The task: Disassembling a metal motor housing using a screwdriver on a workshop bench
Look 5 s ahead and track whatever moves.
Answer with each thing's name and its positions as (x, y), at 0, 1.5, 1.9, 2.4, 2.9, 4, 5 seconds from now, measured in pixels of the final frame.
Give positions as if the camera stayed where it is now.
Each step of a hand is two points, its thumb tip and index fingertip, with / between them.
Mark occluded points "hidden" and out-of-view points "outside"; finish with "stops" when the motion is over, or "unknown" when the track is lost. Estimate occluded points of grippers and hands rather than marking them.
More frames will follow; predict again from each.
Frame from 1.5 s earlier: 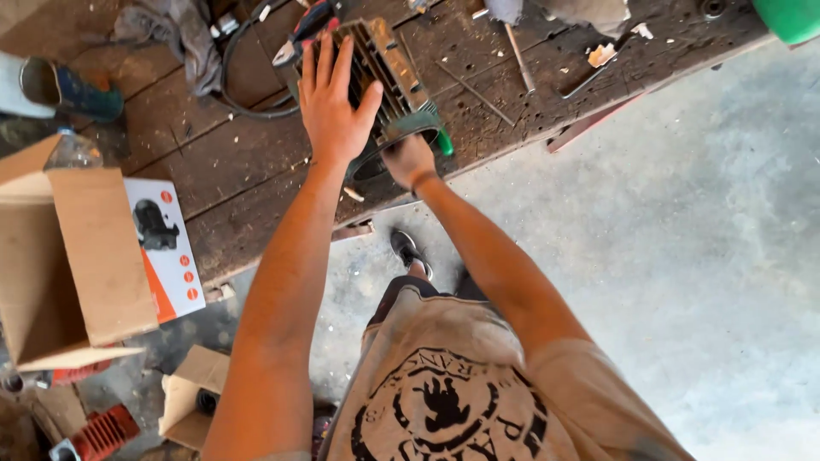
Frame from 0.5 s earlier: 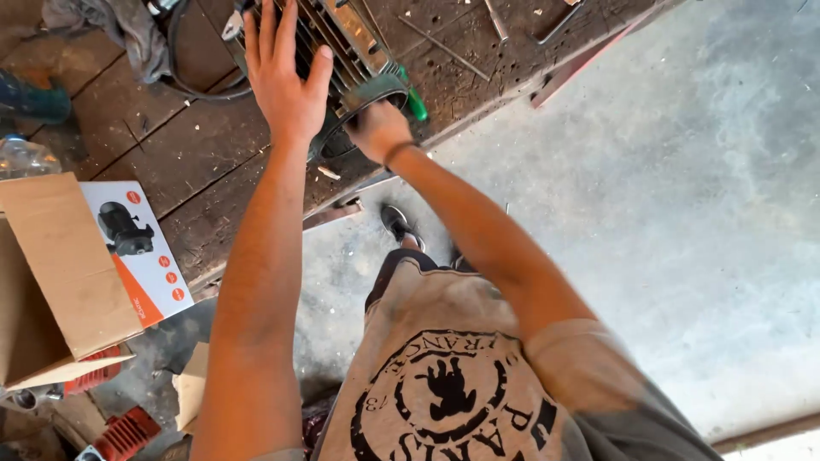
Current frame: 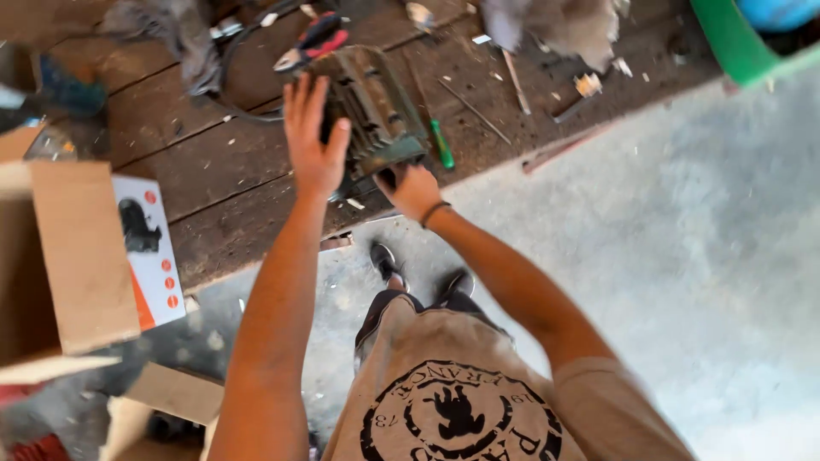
finned metal motor housing: (365, 118) (243, 157) (257, 151) (255, 149) (258, 154) (258, 153) (226, 170)
black-handled wire brush: (388, 175) (318, 205) (332, 212) (324, 211) (321, 212) hidden hidden
left hand: (344, 118)/(322, 80) (242, 124)/(242, 90) (280, 121)/(283, 100) (273, 119)/(280, 105) (274, 119)/(282, 108) (272, 123)/(276, 110) (208, 150)/(195, 109)
right hand: (380, 180)/(384, 165) (314, 210)/(313, 192) (327, 224)/(327, 197) (317, 225)/(324, 202) (319, 222)/(320, 197) (308, 194)/(321, 184) (286, 216)/(299, 209)

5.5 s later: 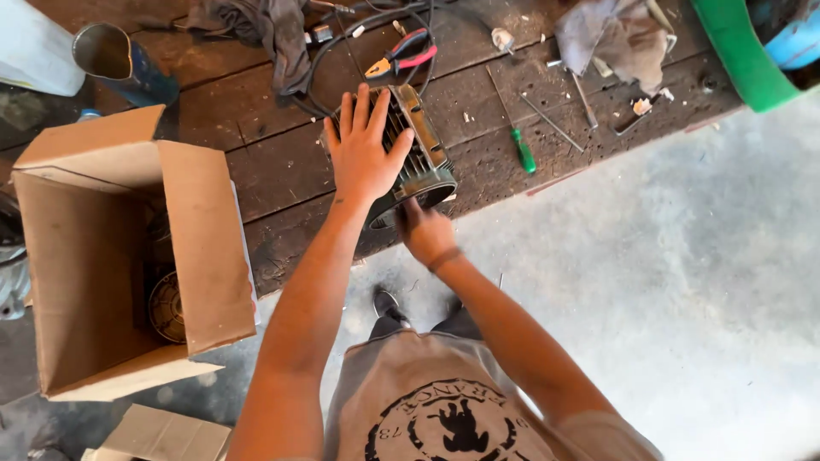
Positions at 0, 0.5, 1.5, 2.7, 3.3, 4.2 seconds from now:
finned metal motor housing: (400, 154) (401, 158) (386, 168) (367, 176) (366, 180) (363, 183)
black-handled wire brush: (405, 211) (409, 219) (422, 240) (380, 239) (393, 242) (403, 276)
left hand: (412, 133)/(390, 93) (412, 134)/(391, 96) (393, 144)/(376, 106) (345, 177)/(317, 141) (344, 179)/(320, 144) (339, 192)/(320, 154)
right hand: (403, 223)/(408, 211) (404, 224)/(409, 219) (414, 248)/(418, 229) (379, 236)/(381, 228) (384, 252)/(390, 232) (422, 299)/(413, 266)

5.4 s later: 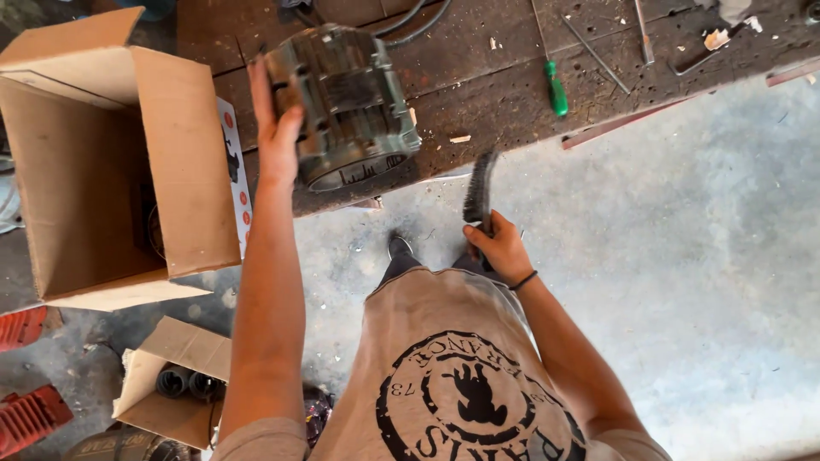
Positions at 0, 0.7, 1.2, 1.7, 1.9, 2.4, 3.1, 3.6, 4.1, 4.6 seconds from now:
black-handled wire brush: (482, 205) (437, 221) (400, 150) (387, 153) (402, 160) (393, 161) (384, 161) (387, 165) (393, 169) (400, 168)
left hand: (296, 106)/(257, 62) (290, 150)/(246, 137) (317, 67)/(288, 36) (308, 81)/(287, 48) (305, 89)/(286, 55) (304, 94)/(280, 63) (299, 95)/(283, 64) (298, 99)/(281, 71) (287, 109)/(279, 80) (289, 107)/(285, 73)
right hand: (465, 230)/(473, 228) (469, 244)/(456, 214) (414, 170)/(394, 147) (382, 154)/(380, 151) (404, 168)/(400, 156) (395, 168)/(387, 147) (402, 168)/(389, 145) (385, 166)/(374, 155) (387, 180)/(383, 166) (394, 180)/(388, 172)

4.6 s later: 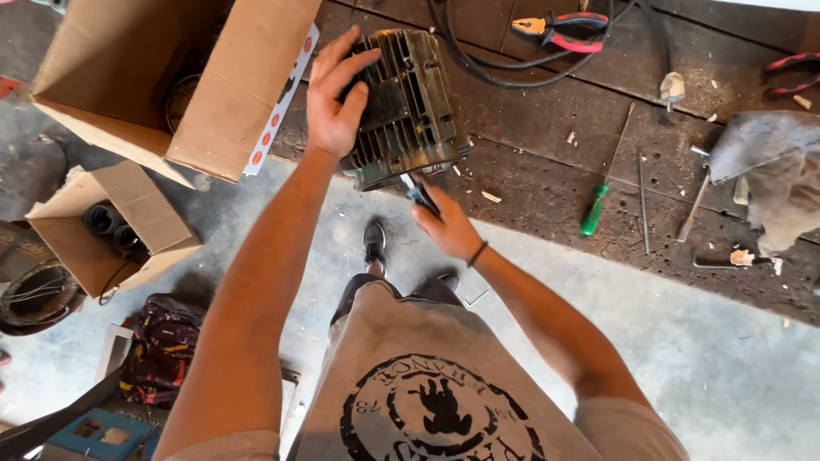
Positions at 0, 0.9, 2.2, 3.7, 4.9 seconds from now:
finned metal motor housing: (398, 108) (395, 115) (403, 112) (406, 104) (421, 88)
black-handled wire brush: (419, 193) (421, 206) (412, 182) (538, 245) (528, 144)
green-handled screwdriver: (605, 183) (605, 183) (605, 183) (605, 183) (576, 141)
left hand: (362, 84)/(379, 55) (358, 89)/(373, 61) (366, 86)/(380, 56) (390, 77)/(400, 48) (397, 65)/(404, 42)
right hand: (408, 200)/(407, 189) (419, 209)/(420, 207) (401, 196)/(409, 183) (518, 272)/(536, 253) (582, 181)/(591, 154)

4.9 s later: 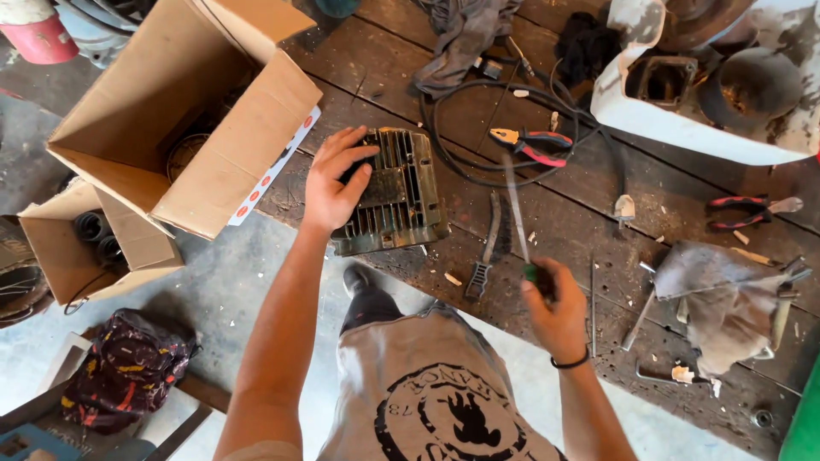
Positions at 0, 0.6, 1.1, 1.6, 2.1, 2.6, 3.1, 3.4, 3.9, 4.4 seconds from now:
finned metal motor housing: (387, 190) (380, 184) (374, 179) (370, 184) (362, 184) (372, 181) stops
green-handled screwdriver: (524, 250) (435, 260) (429, 272) (439, 285) (452, 264) (451, 256) (439, 252) (442, 260) (447, 269) (459, 304)
left hand: (368, 168)/(377, 152) (386, 190)/(394, 164) (423, 254)/(439, 241) (421, 250)/(434, 235) (429, 223)/(445, 201) (430, 215)/(440, 216) (424, 215)/(433, 217) (431, 227)/(439, 222) (440, 234)/(443, 223) (362, 236)/(371, 225)
right hand: (525, 287)/(535, 263) (446, 280)/(439, 258) (419, 312)/(414, 292) (434, 312)/(425, 301) (451, 309)/(459, 291) (456, 294)/(461, 278) (438, 287)/(441, 275) (439, 298)/(443, 285) (454, 309)/(458, 294) (497, 328)/(491, 317)

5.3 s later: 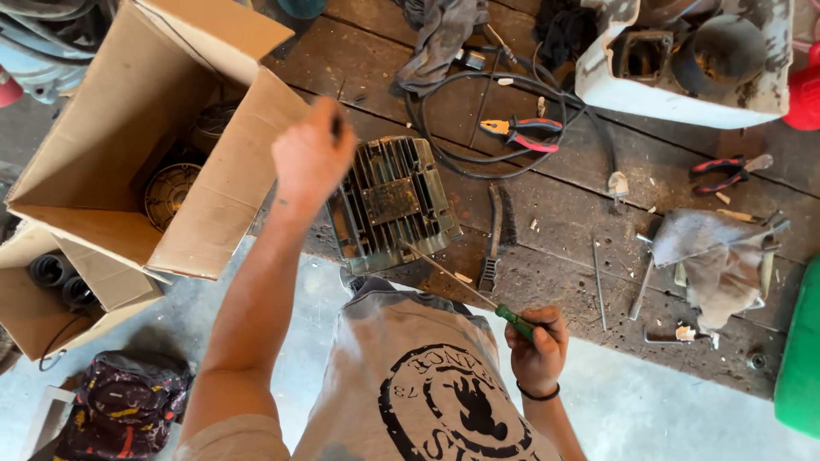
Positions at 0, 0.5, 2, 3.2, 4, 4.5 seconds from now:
finned metal motor housing: (391, 204) (385, 205) (371, 193) (368, 197) (389, 201) (389, 201)
green-handled screwdriver: (493, 305) (456, 304) (361, 292) (382, 345) (373, 321) (393, 330)
left hand: (341, 127)/(341, 125) (334, 201)/(319, 165) (344, 282)/(355, 250) (327, 265)/(321, 218) (351, 257)/(330, 172) (353, 261)/(335, 171)
right hand: (538, 331)/(529, 321) (477, 349)/(468, 309) (364, 329)/(374, 309) (384, 396)/(388, 386) (367, 359)/(374, 357) (388, 360)/(398, 354)

